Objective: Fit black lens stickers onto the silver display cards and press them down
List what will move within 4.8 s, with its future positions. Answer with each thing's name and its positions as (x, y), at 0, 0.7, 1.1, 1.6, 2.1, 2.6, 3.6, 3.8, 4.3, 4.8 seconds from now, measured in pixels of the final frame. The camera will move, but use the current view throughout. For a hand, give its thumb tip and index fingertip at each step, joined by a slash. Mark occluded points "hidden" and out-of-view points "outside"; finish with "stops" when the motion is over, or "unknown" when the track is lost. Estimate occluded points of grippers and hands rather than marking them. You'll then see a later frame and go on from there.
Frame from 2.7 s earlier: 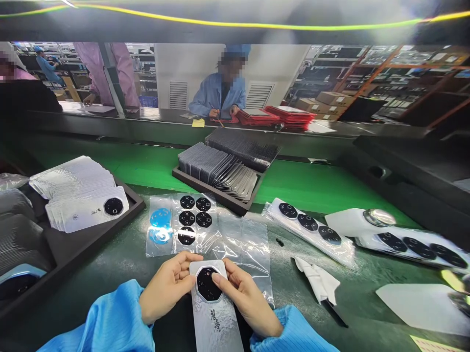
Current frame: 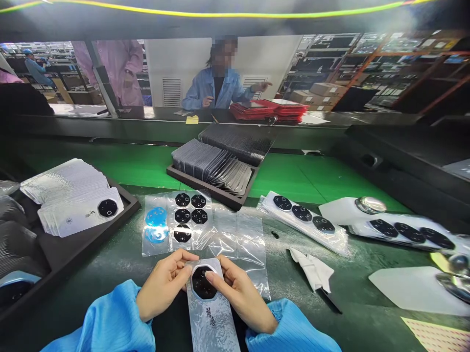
silver display card with black lens sticker: (210, 307) (211, 305) (209, 307) (207, 311) (208, 311) (208, 310) (211, 327) stops
left hand: (197, 265)/(199, 261) (198, 272)/(203, 258) (199, 275)/(201, 264) (195, 276)/(197, 271) (196, 270)/(197, 274) (195, 281)/(198, 265) (198, 288)/(197, 282) (198, 290)/(196, 285) (198, 291)/(194, 287) (200, 284)/(195, 284)
right hand: (207, 271)/(213, 279) (210, 269)/(216, 276) (206, 272)/(215, 282) (203, 277)/(213, 287) (203, 278)/(212, 286) (207, 271)/(214, 284) (201, 281)/(214, 296) (200, 282)/(214, 297) (197, 287)/(214, 300) (200, 280)/(212, 298)

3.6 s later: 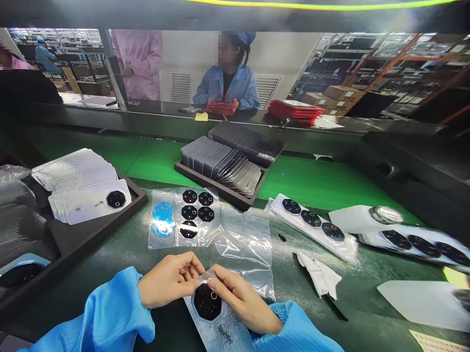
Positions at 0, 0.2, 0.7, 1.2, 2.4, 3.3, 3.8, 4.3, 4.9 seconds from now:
silver display card with black lens sticker: (218, 321) (218, 321) (217, 325) (216, 323) (207, 300) (207, 279) (143, 223) (94, 207) (85, 212)
left hand: (204, 282)/(203, 277) (205, 285)/(202, 279) (204, 286)/(200, 282) (207, 278)/(201, 279) (210, 262)/(218, 266) (208, 275)/(204, 285) (148, 229)/(146, 221) (95, 192)/(96, 191) (154, 214)/(160, 200)
right hand: (208, 276)/(220, 292) (207, 277)/(219, 293) (204, 281)/(219, 296) (207, 275)/(217, 293) (217, 261)/(213, 271) unknown

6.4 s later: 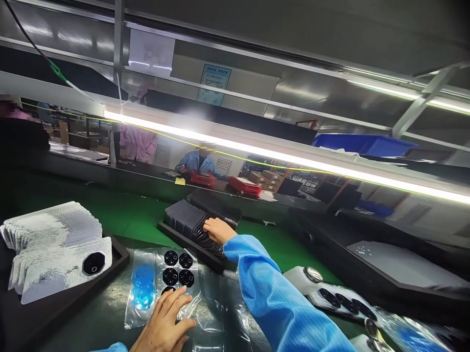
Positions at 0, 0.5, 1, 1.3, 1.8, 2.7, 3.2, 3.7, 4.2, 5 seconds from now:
silver display card with navy lens patch: hidden hidden hidden (214, 242) (176, 315) outside outside outside stops
empty clear plastic sleeve: (219, 311) (219, 311) (219, 311) (219, 311) (219, 311) (219, 311) (219, 311) (219, 311) (229, 305) (210, 308)
left hand: (175, 328)/(194, 326) (172, 327)/(192, 324) (174, 328)/(193, 323) (176, 316)/(186, 287) (203, 337)/(170, 275) outside outside/(132, 338) outside (218, 313)/(218, 295) (187, 281)/(201, 273)
right hand: (204, 236)/(201, 228) (208, 240)/(205, 233) (225, 237)/(219, 236) (231, 256)/(221, 249) (184, 337)/(171, 325) outside outside outside outside (236, 304)/(223, 298)

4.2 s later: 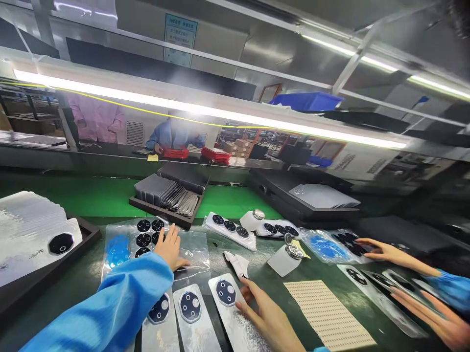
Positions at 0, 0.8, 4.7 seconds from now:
silver display card with navy lens patch: (235, 315) hidden (241, 325)
empty clear plastic sleeve: (192, 251) (176, 257) hidden
left hand: (184, 259)/(184, 247) (158, 243)/(171, 235) outside
right hand: (238, 295)/(234, 280) (195, 248)/(184, 247) outside/(251, 350)

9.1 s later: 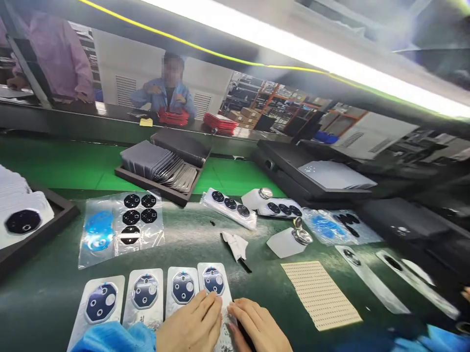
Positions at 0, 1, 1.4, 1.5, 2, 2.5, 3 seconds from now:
left hand: outside/(221, 311) (219, 324)/(222, 310) (219, 326)/(221, 312) (219, 327)/(221, 313) (219, 328)/(221, 313) (217, 331)/(220, 314) (219, 327)/(221, 312)
right hand: (240, 316)/(228, 306) (227, 281)/(215, 283) (230, 284)/(217, 280) (230, 285)/(218, 281) (226, 285)/(215, 287) (219, 289)/(212, 291) (228, 286)/(218, 282)

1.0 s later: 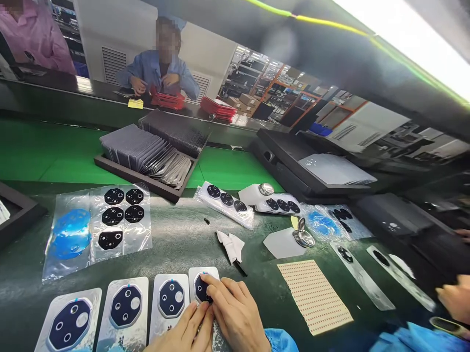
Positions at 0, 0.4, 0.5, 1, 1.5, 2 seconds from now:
right hand: (220, 293)/(205, 293) (223, 295)/(209, 289) (223, 296)/(209, 290) (218, 297)/(205, 299) (210, 303)/(202, 303) (221, 298)/(209, 292)

